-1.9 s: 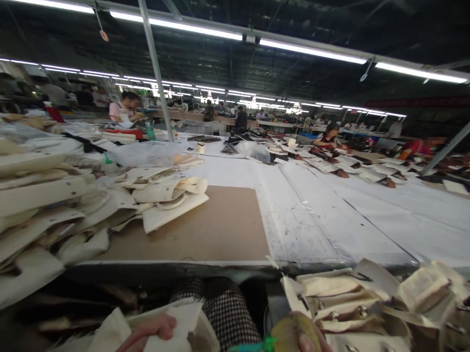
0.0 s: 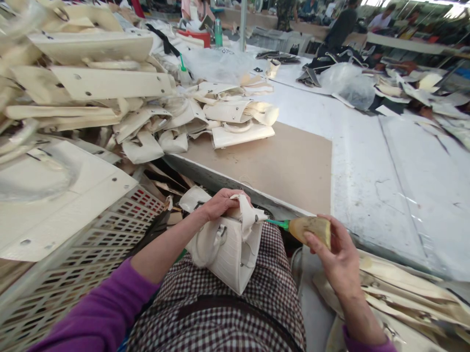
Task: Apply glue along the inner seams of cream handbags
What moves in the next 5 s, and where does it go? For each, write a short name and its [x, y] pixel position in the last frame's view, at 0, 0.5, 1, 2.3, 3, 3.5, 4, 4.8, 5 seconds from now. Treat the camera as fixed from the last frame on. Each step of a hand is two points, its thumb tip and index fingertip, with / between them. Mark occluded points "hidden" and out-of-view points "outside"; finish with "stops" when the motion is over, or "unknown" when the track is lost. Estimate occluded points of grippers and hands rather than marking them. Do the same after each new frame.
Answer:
yellow glue bottle with green nozzle: [308, 231] [308, 239] [307, 238] [307, 245] [306, 263] [309, 271] [340, 283] [301, 254] [308, 257]
cream handbag: [228, 245] [228, 247] [228, 247] [229, 247] [230, 248] [230, 248] [214, 228] [209, 242] [211, 245]
left hand: [243, 207]/[247, 208] [244, 209]/[249, 210] [245, 211]/[250, 211] [247, 213]/[253, 213] [249, 212]/[255, 213] [250, 212]/[255, 212] [229, 229]/[238, 234] [229, 250]/[237, 258] [226, 252]/[236, 260]
right hand: [305, 233]/[317, 220] [307, 242]/[315, 227] [306, 242]/[315, 228] [307, 249]/[313, 233] [304, 271]/[309, 248] [309, 275]/[313, 255] [342, 283]/[343, 271] [300, 257]/[309, 243] [307, 260]/[315, 247]

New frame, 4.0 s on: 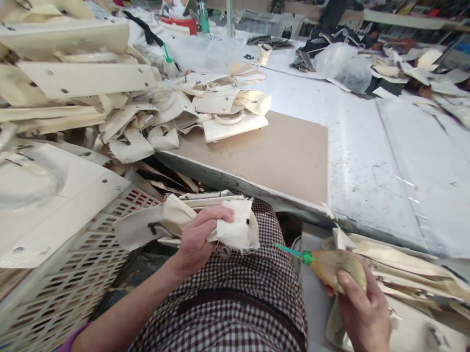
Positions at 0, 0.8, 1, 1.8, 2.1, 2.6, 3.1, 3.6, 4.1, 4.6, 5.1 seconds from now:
yellow glue bottle with green nozzle: [336, 268] [298, 242] [305, 245] [301, 245] [295, 247] [300, 250] [299, 255] [300, 257] [300, 266] [297, 282] [300, 272]
cream handbag: [206, 224] [203, 238] [205, 240] [204, 240] [203, 241] [202, 242] [201, 244] [201, 245] [203, 246] stops
left hand: [222, 223]/[231, 228] [223, 244]/[232, 252] [221, 246]/[231, 254] [216, 248]/[228, 255] [215, 250]/[226, 258] [213, 251]/[224, 258] [216, 254]/[225, 263] [212, 256]/[223, 266] [214, 258]/[224, 269] [212, 256]/[222, 266] [218, 258]/[227, 268]
right hand: [339, 268]/[340, 256] [297, 245]/[306, 232] [303, 248]/[312, 235] [302, 243]/[306, 233] [295, 244]/[298, 234] [297, 254]/[306, 239] [296, 258]/[303, 241] [298, 256]/[304, 246] [300, 258]/[300, 254] [300, 273]/[294, 267] [301, 264]/[304, 259]

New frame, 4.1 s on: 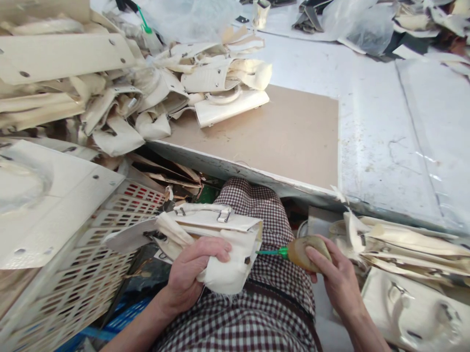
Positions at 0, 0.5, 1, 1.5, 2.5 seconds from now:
yellow glue bottle with green nozzle: [308, 253] [305, 271] [308, 259] [307, 264] [312, 255]
right hand: [308, 246]/[307, 241] [309, 262]/[302, 254] [309, 252]/[311, 246] [309, 257]/[307, 249] [312, 248]/[312, 241]

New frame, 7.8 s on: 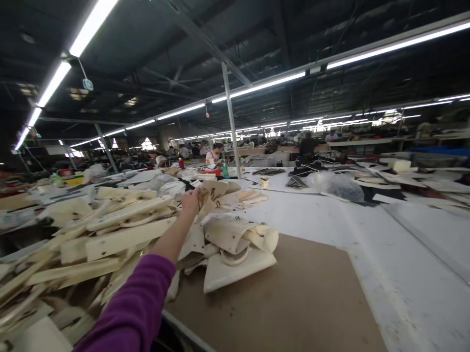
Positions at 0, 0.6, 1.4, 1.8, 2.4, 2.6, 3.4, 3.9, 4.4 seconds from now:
cream handbag: [214, 196] outside hidden hidden hidden hidden hidden outside outside
left hand: [207, 187]/[203, 189] [162, 331]/[154, 322] outside unknown

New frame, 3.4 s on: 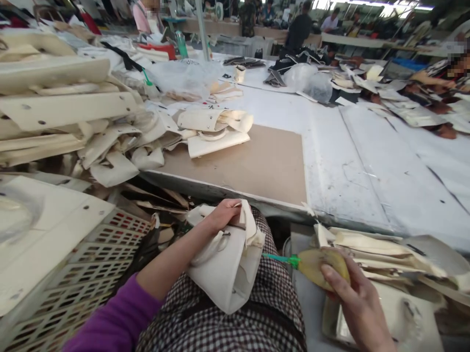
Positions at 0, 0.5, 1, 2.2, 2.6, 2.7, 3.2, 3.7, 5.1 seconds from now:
yellow glue bottle with green nozzle: [321, 266] [313, 257] [314, 261] [309, 278] [312, 263] [312, 268] [311, 294] [352, 282] [275, 262]
cream handbag: [228, 259] [225, 260] [226, 260] [225, 259] [225, 260] [225, 260] [227, 259] [226, 235] [172, 287]
left hand: [248, 209]/[244, 216] [247, 212]/[242, 216] [246, 212]/[241, 216] [248, 212]/[245, 216] [248, 212]/[245, 217] [248, 213]/[245, 217] [249, 213]/[247, 218] [219, 195]/[228, 197] [183, 293]/[190, 297]
right hand: [326, 263]/[326, 251] [311, 254]/[316, 243] [313, 267]/[319, 247] [310, 287]/[313, 262] [310, 268]/[318, 250] [310, 275]/[317, 254] [311, 296]/[313, 270] [362, 279]/[347, 262] [276, 269]/[278, 247]

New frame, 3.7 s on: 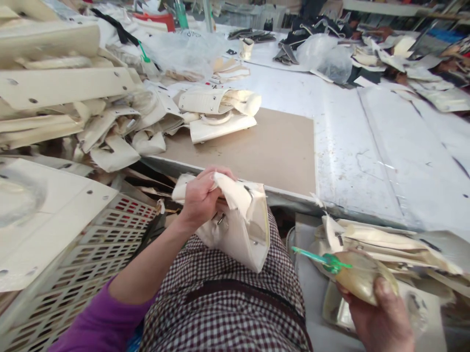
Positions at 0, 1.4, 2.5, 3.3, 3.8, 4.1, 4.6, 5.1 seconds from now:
yellow glue bottle with green nozzle: [361, 277] [280, 251] [281, 260] [283, 253] [280, 261] [278, 268] [280, 268] [281, 260]
cream handbag: [231, 225] [176, 272] [177, 273] [172, 279] [172, 280] [173, 279] stops
left hand: [224, 182]/[233, 184] [187, 278]/[194, 282] [188, 278]/[196, 281] [189, 291]/[193, 294] [189, 292]/[193, 297] [189, 290]/[195, 292] [189, 287]/[195, 290] [190, 283]/[195, 290]
right hand: [375, 275]/[357, 256] [280, 258]/[283, 237] [281, 264]/[283, 245] [281, 254]/[287, 240] [278, 255]/[280, 251] [276, 258]/[275, 256] [276, 258]/[277, 257] [278, 253]/[281, 250]

